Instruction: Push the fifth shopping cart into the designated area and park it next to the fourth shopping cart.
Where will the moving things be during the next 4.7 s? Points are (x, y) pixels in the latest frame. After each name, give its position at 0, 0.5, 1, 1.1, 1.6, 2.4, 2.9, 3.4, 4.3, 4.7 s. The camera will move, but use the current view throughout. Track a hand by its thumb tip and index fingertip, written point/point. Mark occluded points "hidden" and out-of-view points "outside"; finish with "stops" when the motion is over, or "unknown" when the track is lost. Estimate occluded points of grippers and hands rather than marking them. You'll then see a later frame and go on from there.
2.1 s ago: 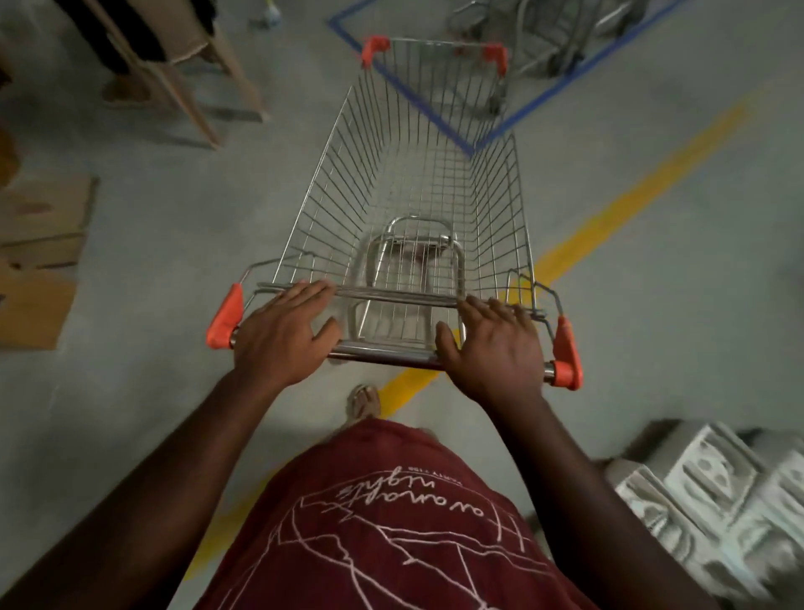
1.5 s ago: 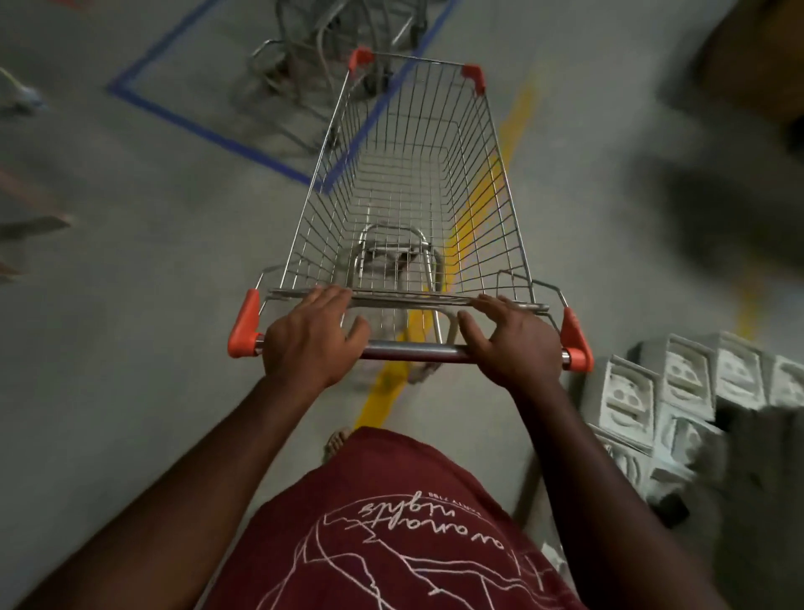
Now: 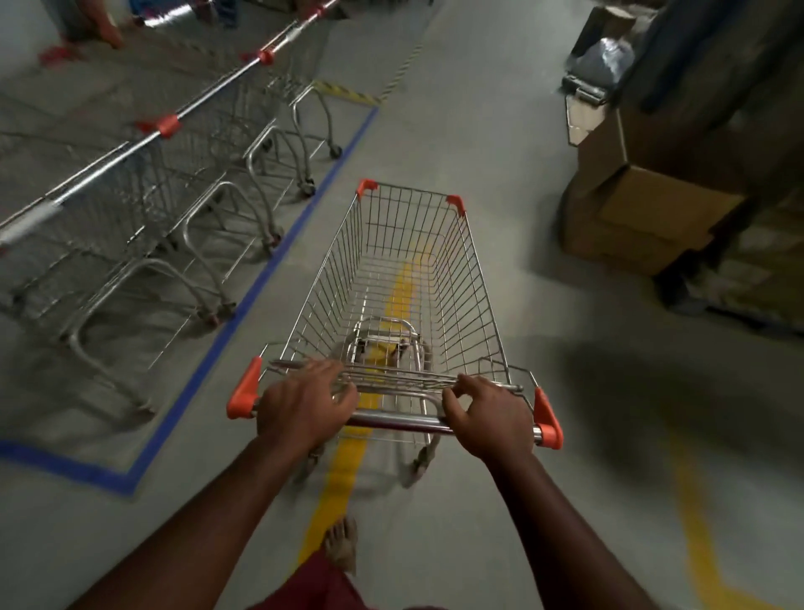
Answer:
wire shopping cart with orange corners: (397, 302) (466, 184) (503, 117) (503, 107) (503, 62) (501, 25) (477, 2) outside outside outside
left hand: (353, 385)/(342, 367) (440, 230)/(427, 225) (484, 152)/(466, 155) (486, 139)/(469, 144) (491, 91)/(478, 96) (496, 50)/(486, 51) (477, 20)/(467, 25) (460, 6)/(452, 11) outside outside
right hand: (445, 388)/(455, 396) (502, 233)/(508, 245) (528, 156)/(531, 169) (527, 145)/(531, 157) (527, 96)/(530, 107) (522, 49)/(525, 58) (500, 24)/(501, 32) (477, 4)/(479, 11) outside outside

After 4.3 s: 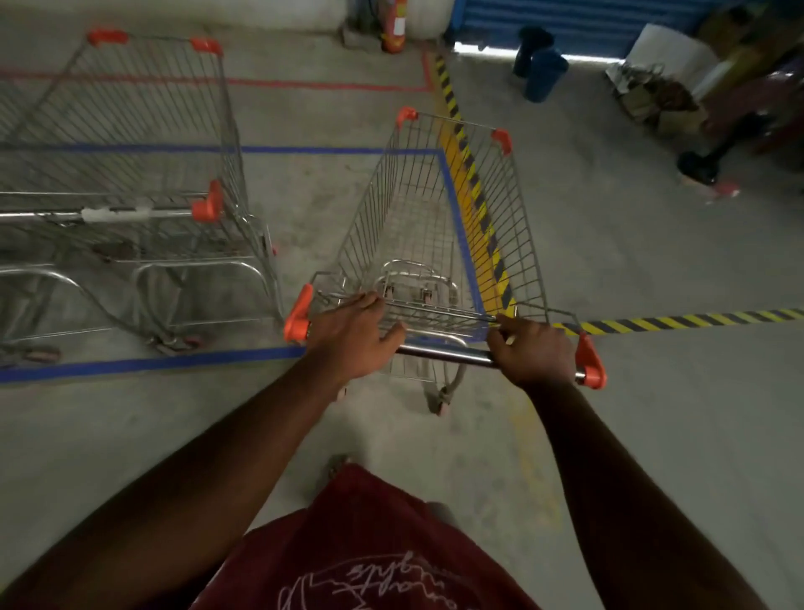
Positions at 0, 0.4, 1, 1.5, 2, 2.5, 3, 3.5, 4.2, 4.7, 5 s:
wire shopping cart with orange corners: (433, 239) (416, 189) (396, 147) (379, 139) (367, 140) (365, 140) (341, 130) (331, 134) (342, 137) (343, 138) (350, 137)
wire shopping cart with torn handle sticker: (144, 163) (144, 163) (144, 163) (144, 163) (130, 146) (136, 141) (136, 138) (135, 130) (136, 121) (139, 114) (145, 105)
left hand: (400, 322)/(382, 298) (404, 252)/(380, 240) (385, 197)/(369, 168) (273, 168)/(254, 145) (249, 233)/(214, 181) (256, 219)/(218, 180) (257, 219)/(220, 194) (248, 208)/(217, 179) (250, 211)/(219, 183) (240, 215)/(214, 187) (240, 213)/(214, 185)
right hand: (494, 327)/(500, 334) (486, 241)/(486, 241) (396, 213)/(394, 199) (288, 197)/(298, 203) (272, 189)/(285, 203) (256, 199)/(265, 203) (252, 202)/(253, 206) (268, 206)/(291, 212) (266, 204)/(292, 211) (274, 200)/(274, 200) (274, 200)/(273, 198)

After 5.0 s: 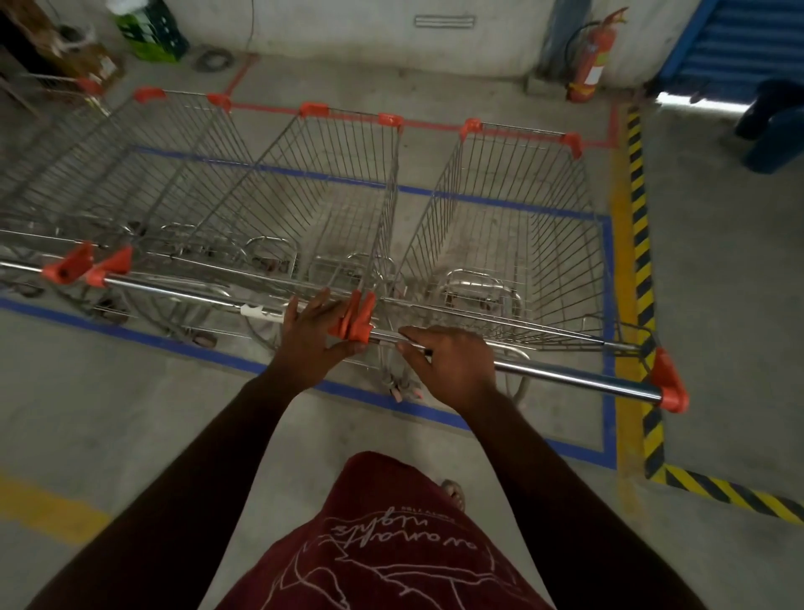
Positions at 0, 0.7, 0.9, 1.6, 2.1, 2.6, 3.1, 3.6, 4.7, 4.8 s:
wire shopping cart with orange corners: (505, 249) (460, 240) stops
wire shopping cart with torn handle sticker: (314, 216) (259, 218) (218, 212) (233, 215) (203, 211) (155, 207) (160, 202) (175, 199) (192, 211) (192, 211)
left hand: (365, 344)/(352, 298) (259, 312)/(262, 293) (179, 297)/(181, 277) (88, 261)/(91, 247) (68, 278)/(89, 257) (75, 286)/(89, 251) (61, 283)/(85, 251) (71, 295)/(89, 258) (67, 292)/(89, 251) (61, 291)/(85, 252)
right hand: (403, 340)/(403, 326) (297, 322)/(298, 305) (218, 321)/(221, 296) (161, 309)/(178, 287) (106, 293)/(127, 275) (80, 273)/(112, 258) (87, 274)/(116, 260) (112, 272)/(126, 259) (106, 277)/(121, 262) (103, 277)/(115, 262)

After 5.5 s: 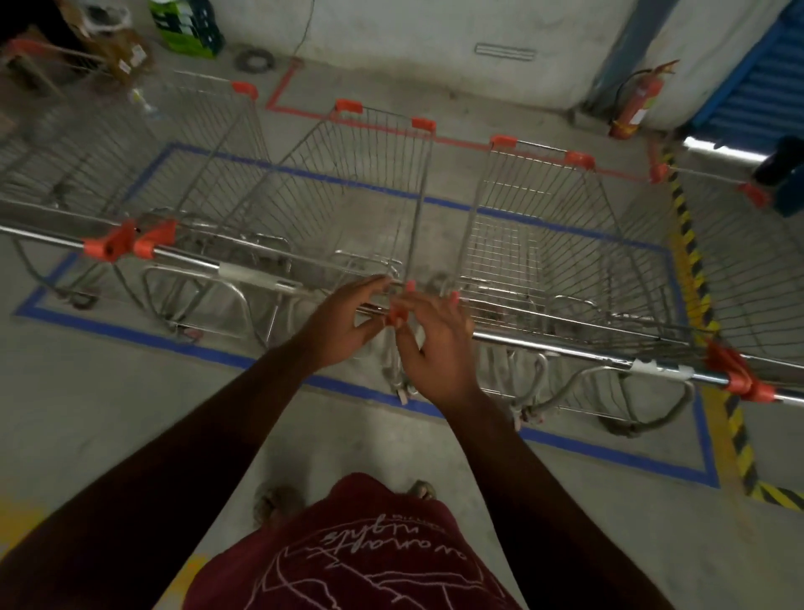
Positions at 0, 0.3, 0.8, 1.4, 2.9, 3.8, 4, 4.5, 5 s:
wire shopping cart with plain handle, missing corner cap: (144, 163) (144, 163) (144, 163) (136, 161) (152, 152) (154, 145) stops
left hand: (389, 318)/(388, 281) (218, 305)/(230, 287) (108, 263)/(99, 228) (120, 241)/(136, 211) (130, 242)/(152, 213) (129, 235)/(147, 217) (132, 236)/(149, 215) stops
right hand: (403, 319)/(395, 301) (229, 312)/(212, 299) (88, 254)/(92, 236) (136, 210)/(155, 217) (148, 215)/(170, 207) (156, 240)/(167, 231) stops

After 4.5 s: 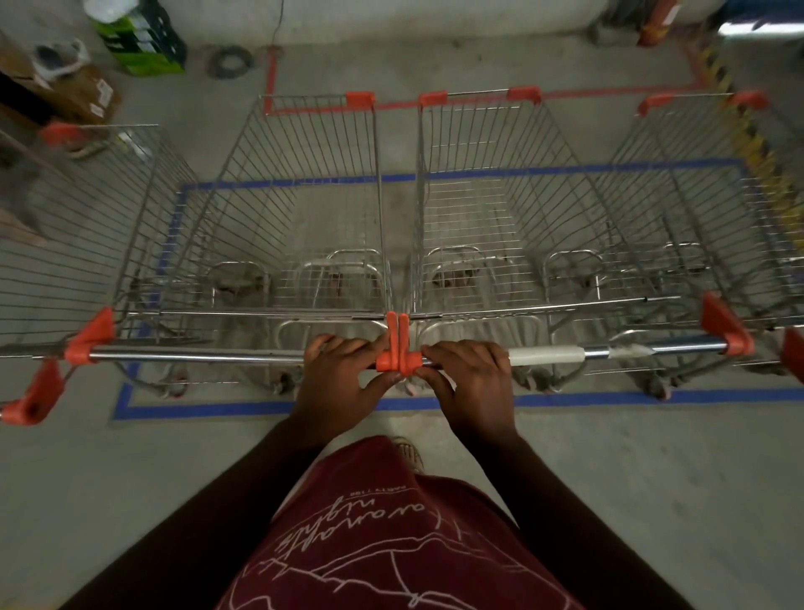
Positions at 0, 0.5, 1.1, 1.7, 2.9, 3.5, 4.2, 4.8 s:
wire shopping cart with plain handle, missing corner cap: (299, 226) (300, 227) (295, 239) (295, 239) (244, 226) (230, 217) (208, 217) (197, 230)
wire shopping cart with white label, missing corner cap: (69, 245) (69, 245) (69, 245) (69, 245) (80, 230) (101, 221) stops
left hand: (397, 370)/(385, 334) (401, 371)/(387, 334) (361, 361)/(357, 331) (106, 446)/(104, 426) (42, 355)/(38, 348) (55, 357)/(58, 346) (83, 355)/(83, 347) (82, 355)/(82, 339)
right hand: (423, 365)/(429, 353) (424, 367)/(430, 353) (379, 353)/(369, 338) (111, 427)/(94, 427) (74, 361)/(111, 345) (113, 358)/(114, 343) (110, 357)/(117, 345) (101, 365)/(121, 336)

